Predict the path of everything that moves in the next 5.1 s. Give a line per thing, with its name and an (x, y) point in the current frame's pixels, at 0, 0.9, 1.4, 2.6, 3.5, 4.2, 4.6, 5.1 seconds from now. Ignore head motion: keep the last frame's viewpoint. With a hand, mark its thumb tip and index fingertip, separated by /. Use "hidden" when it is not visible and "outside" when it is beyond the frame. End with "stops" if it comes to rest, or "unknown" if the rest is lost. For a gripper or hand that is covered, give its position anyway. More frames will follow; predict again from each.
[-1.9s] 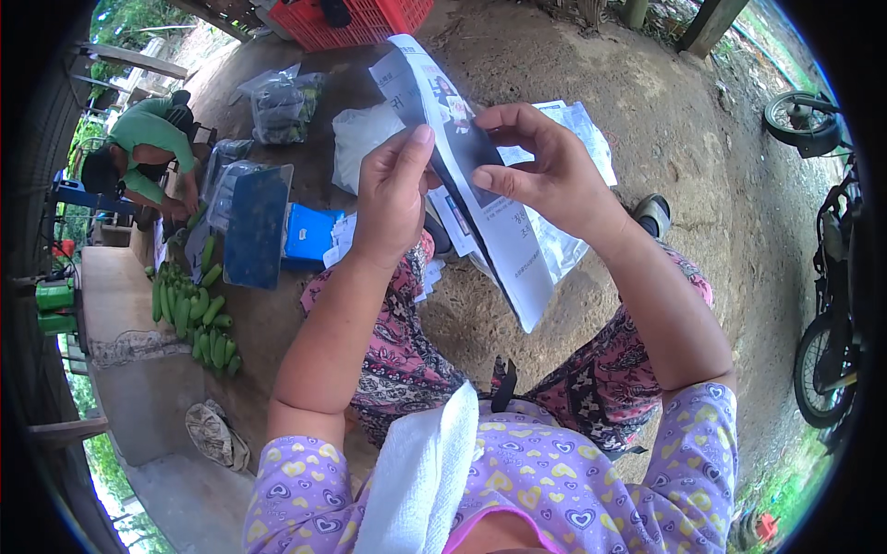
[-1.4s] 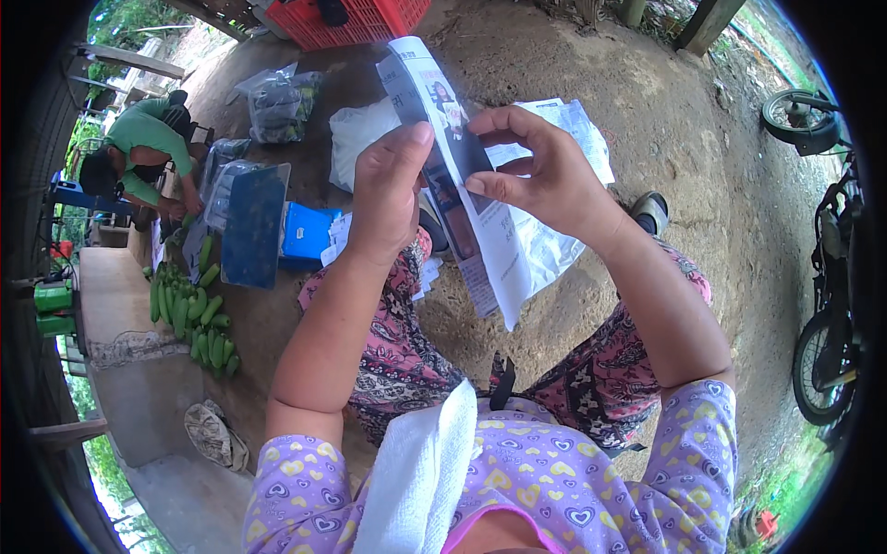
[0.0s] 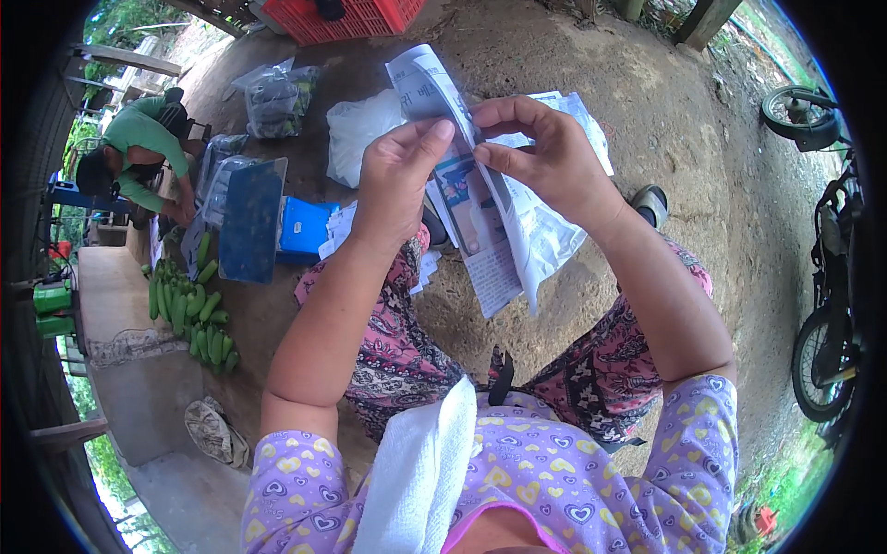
folded newspaper sheet with dark photo: (474, 187) (463, 184) (459, 183) (465, 157) (486, 174) (488, 221) (491, 229) (463, 242)
newspaper page with group portrait: hidden hidden hidden (595, 156) (562, 202) (563, 235) (561, 243) (585, 221)
left hand: (444, 127)/(460, 122) (448, 132)/(458, 126) (459, 136)/(456, 128) (364, 130)/(357, 127) (497, 185)/(488, 140) (501, 179)/(481, 163) (492, 177)/(482, 171) (462, 195)/(449, 183)
right hand: (477, 154)/(479, 126) (469, 162)/(473, 131) (478, 145)/(479, 134) (631, 64)/(642, 29) (504, 163)/(496, 156) (505, 162)/(507, 155) (507, 162)/(508, 156) (566, 160)/(572, 149)

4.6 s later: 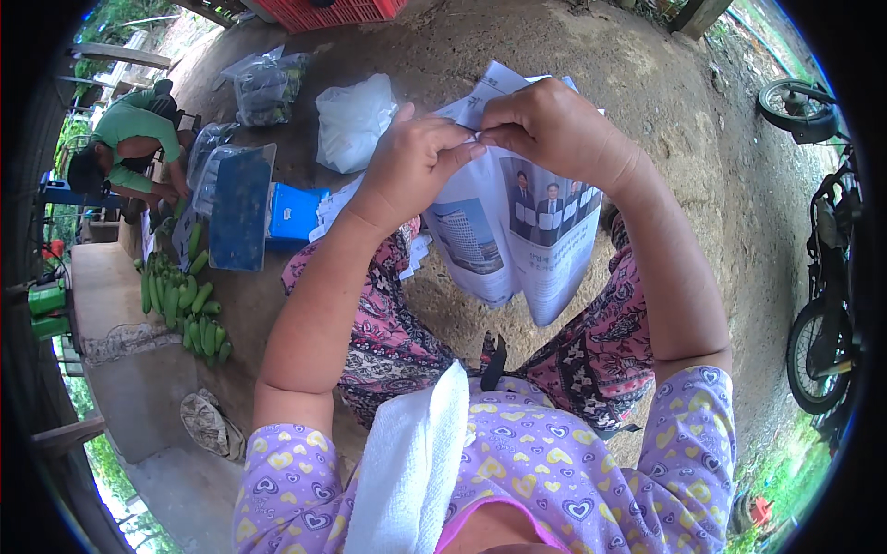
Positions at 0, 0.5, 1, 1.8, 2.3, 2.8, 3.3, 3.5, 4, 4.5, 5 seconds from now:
folded newspaper sheet with dark photo: (478, 208) (450, 222) (447, 208) (377, 143) (445, 81) (375, 80) (256, 91) (256, 76) (262, 87) (409, 114) (478, 97)
newspaper page with group portrait: (550, 222) (574, 201) (609, 179) (656, 115) (450, 167) (295, 201) (248, 217) (269, 236) (312, 249) (336, 207) (336, 207)
left hand: (479, 156)/(469, 150) (449, 175)/(437, 162) (410, 156)/(403, 147) (329, 96)/(337, 105) (469, 116)/(477, 115) (399, 117)/(395, 100) (277, 95)/(247, 60) (284, 94)/(272, 66) (324, 112)/(305, 74) (372, 86)/(369, 53) (480, 108)/(450, 54)
right hand: (494, 140)/(495, 134) (555, 139)/(562, 128) (620, 103)/(616, 103) (689, 62)/(696, 38) (449, 100)/(480, 80) (437, 54)/(431, 53) (322, 170)/(316, 164) (299, 203)/(296, 204) (338, 199)/(335, 174) (491, 26)/(462, 50) (498, 97)/(491, 84)

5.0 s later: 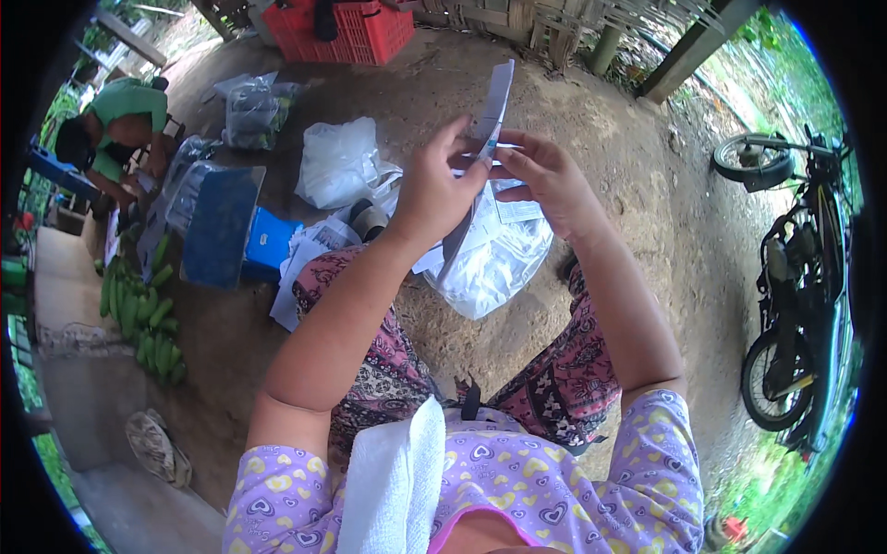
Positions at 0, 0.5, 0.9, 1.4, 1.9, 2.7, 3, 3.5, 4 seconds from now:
folded newspaper sheet with dark photo: (482, 152) (490, 185) (487, 198) (487, 196) (491, 196) (484, 209) stops
left hand: (484, 162)/(465, 112) (492, 173)/(497, 168) (490, 169)/(496, 170) (490, 165)/(495, 168) (489, 166)/(495, 167) (486, 165)/(493, 165) (487, 170)/(491, 167) (482, 175)/(486, 176) (487, 178)/(491, 177)
right hand: (501, 155)/(492, 143) (505, 190)/(504, 148) (502, 192)/(500, 154) (500, 189)/(500, 153) (499, 192)/(499, 155) (494, 195)/(493, 162) (490, 199)/(492, 164) (499, 190)/(491, 169) (511, 184)/(493, 172)

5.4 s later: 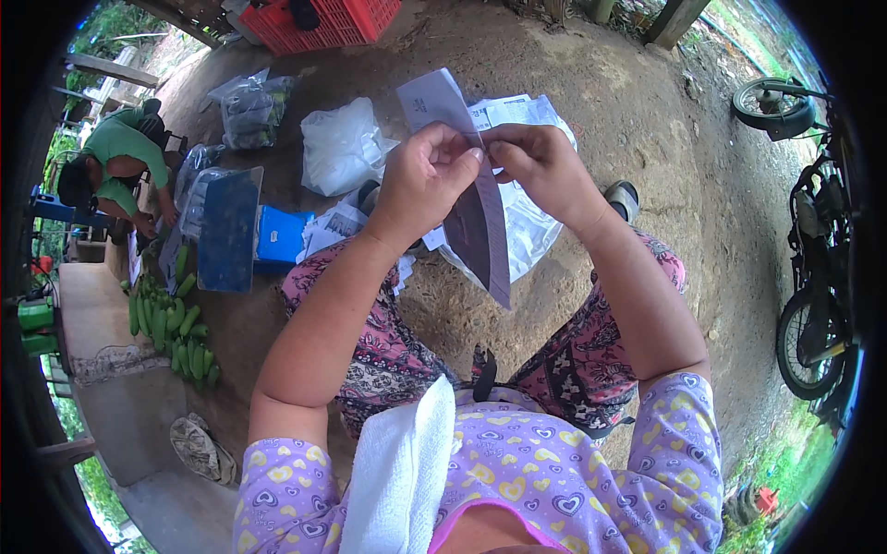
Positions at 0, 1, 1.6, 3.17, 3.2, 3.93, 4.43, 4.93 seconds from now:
folded newspaper sheet with dark photo: (471, 187) (473, 187) (476, 177) (446, 202) (445, 205) (463, 215) (455, 234) (425, 215)
left hand: (478, 153)/(473, 155) (468, 152)/(469, 152) (411, 146)/(408, 148) (469, 151)/(464, 144) (463, 151)/(459, 144) (462, 157)/(452, 154) (451, 150)/(445, 152) (414, 197)/(405, 183)
right hand: (497, 152)/(482, 143) (482, 163)/(472, 147) (557, 113)/(555, 106) (505, 151)/(505, 134) (498, 151)/(499, 136) (475, 157)/(482, 145) (474, 160)/(483, 147) (554, 130)/(563, 129)

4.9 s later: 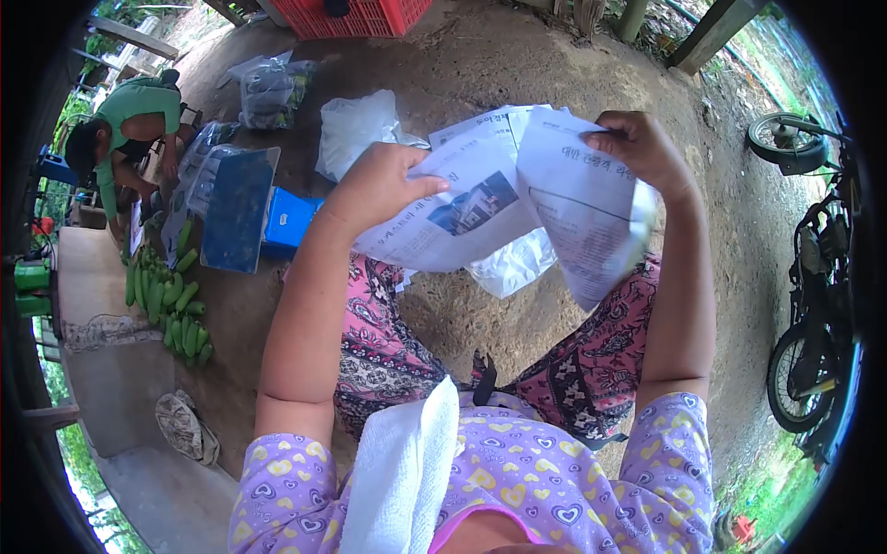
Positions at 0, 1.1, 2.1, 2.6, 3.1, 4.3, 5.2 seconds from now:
folded newspaper sheet with dark photo: (450, 211) (482, 147) (358, 229) (349, 263) (342, 253) (332, 215) (332, 215)
newspaper sheet with blue grid picture: (453, 203) (453, 203) (453, 203) (453, 203) (452, 190) (557, 157) (436, 105)
left hand: (442, 191)/(433, 176) (474, 124)/(459, 154) (315, 273)/(315, 271) (323, 297)/(319, 297) (330, 267)/(325, 263) (532, 153)/(512, 95) (460, 97)/(455, 79)
right hand: (586, 142)/(594, 142) (495, 132)/(495, 129) (540, 179)/(540, 170) (482, 249)/(468, 226) (455, 233)/(450, 223) (528, 123)/(511, 118) (501, 119)/(488, 94)

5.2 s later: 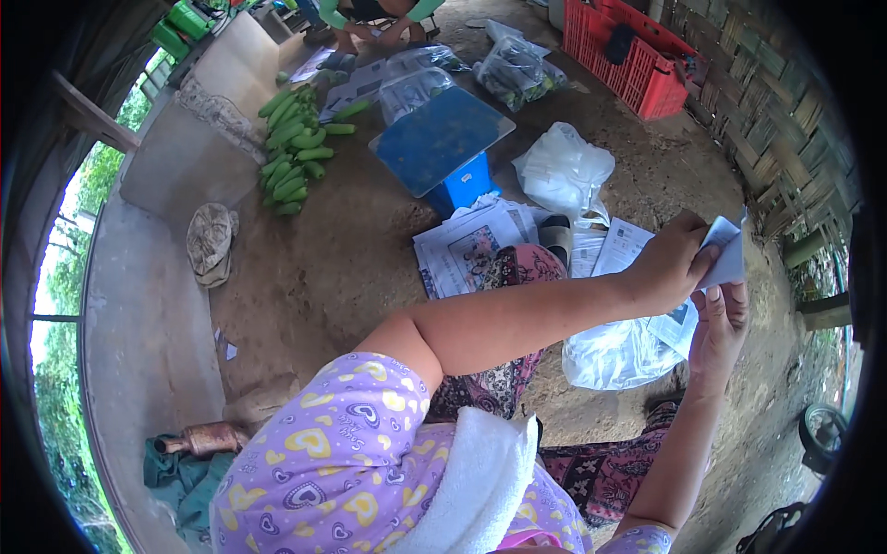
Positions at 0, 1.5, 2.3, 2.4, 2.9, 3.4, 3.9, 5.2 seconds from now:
newspaper sheet with blue grid picture: (714, 256) (738, 299) (740, 303) (737, 299) (671, 219) (717, 244) (744, 262) (697, 268)
newspaper page with aerial photo: hidden hidden hidden hidden (720, 297) (722, 317) (705, 301) hidden
left hand: (712, 252)/(713, 234) (713, 304)/(726, 260) (700, 295)/(715, 267) (694, 282)/(701, 271) (643, 178)/(652, 175) (680, 233)/(683, 236) (699, 289)/(718, 268) (705, 283)/(714, 259)
right hand: (717, 286)/(720, 261) (712, 303)/(724, 270) (714, 295)/(716, 287) (713, 293)/(715, 290) (786, 320)/(783, 313) (750, 294)/(751, 283) (714, 277)/(719, 267) (695, 295)/(710, 271)

